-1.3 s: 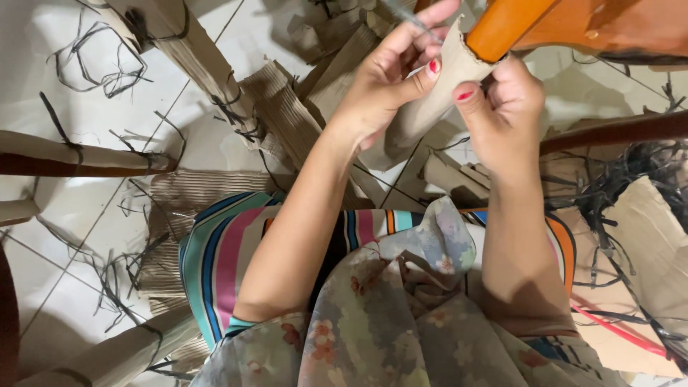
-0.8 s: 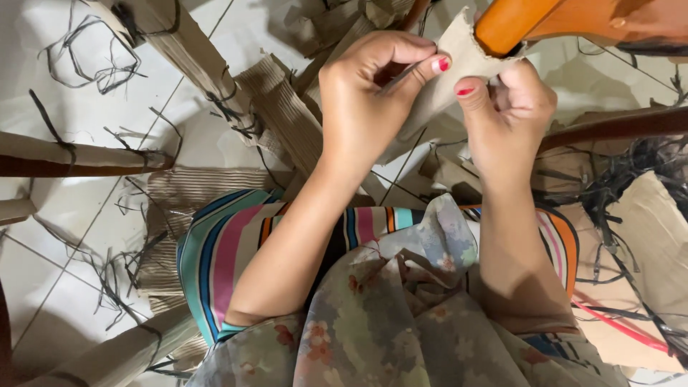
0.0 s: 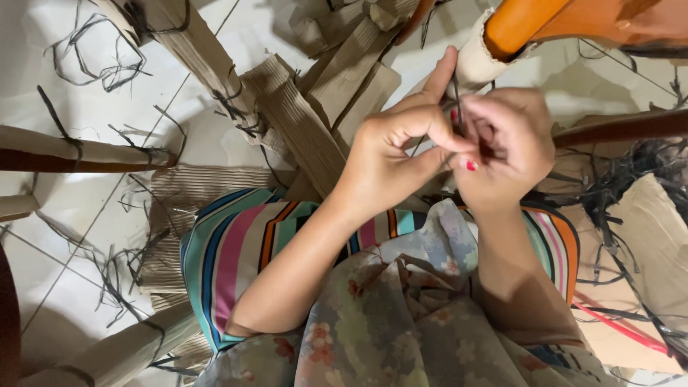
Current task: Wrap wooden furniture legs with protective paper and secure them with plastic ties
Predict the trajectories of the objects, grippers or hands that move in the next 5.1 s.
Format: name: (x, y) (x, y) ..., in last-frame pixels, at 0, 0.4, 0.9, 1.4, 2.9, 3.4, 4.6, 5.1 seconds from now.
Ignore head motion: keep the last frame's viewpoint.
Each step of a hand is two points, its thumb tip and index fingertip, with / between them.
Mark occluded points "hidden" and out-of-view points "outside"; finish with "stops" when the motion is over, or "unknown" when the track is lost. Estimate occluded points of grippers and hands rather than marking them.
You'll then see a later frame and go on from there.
beige protective paper sheet: (471, 71) (476, 72) (481, 84) (477, 68) (471, 69) (475, 70) stops
black plastic tie: (458, 105) (511, 148) (484, 140) (517, 125) (474, 121) (451, 106) (466, 104) (479, 100)
left hand: (468, 146)/(470, 151) (458, 122)/(474, 87) (460, 119)/(479, 112) (490, 112)/(501, 92) (483, 118)/(500, 88) (473, 106)/(470, 76) (471, 129)/(472, 115) (471, 130)/(471, 103)
right hand: (457, 137)/(476, 100) (490, 129)/(493, 127) (512, 131)/(510, 132) (518, 148)/(517, 144) (510, 107)/(526, 94) (481, 97)/(485, 97) (486, 120)/(486, 128) (484, 120)/(486, 129)

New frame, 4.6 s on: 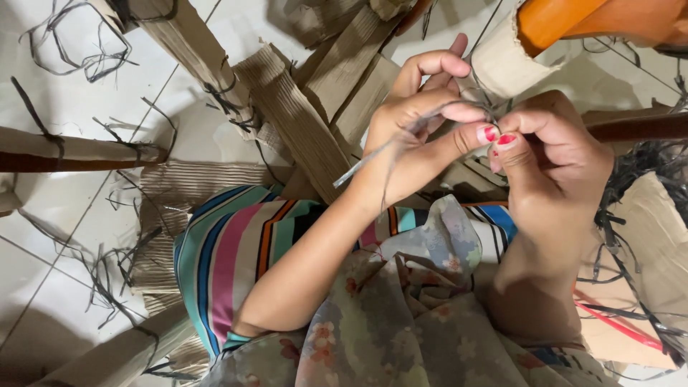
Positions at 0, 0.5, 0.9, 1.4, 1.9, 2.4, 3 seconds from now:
beige protective paper sheet: (495, 71) (494, 73) (479, 84) (479, 84) (479, 84) (479, 84) (484, 72)
black plastic tie: (478, 105) (492, 102) (483, 87) (488, 91) (510, 114) (514, 108) (515, 114)
left hand: (483, 133)/(486, 118) (484, 133)/(485, 106) (419, 94)/(436, 93) (493, 142)/(504, 115) (367, 101)/(385, 90) (518, 145)/(513, 124) (506, 148)/(508, 131)
right hand: (499, 124)/(499, 131) (498, 123)/(498, 132) (512, 129)/(504, 126) (523, 122)/(518, 113) (533, 115)/(528, 115) (527, 111)/(525, 120) (543, 118)/(543, 131)

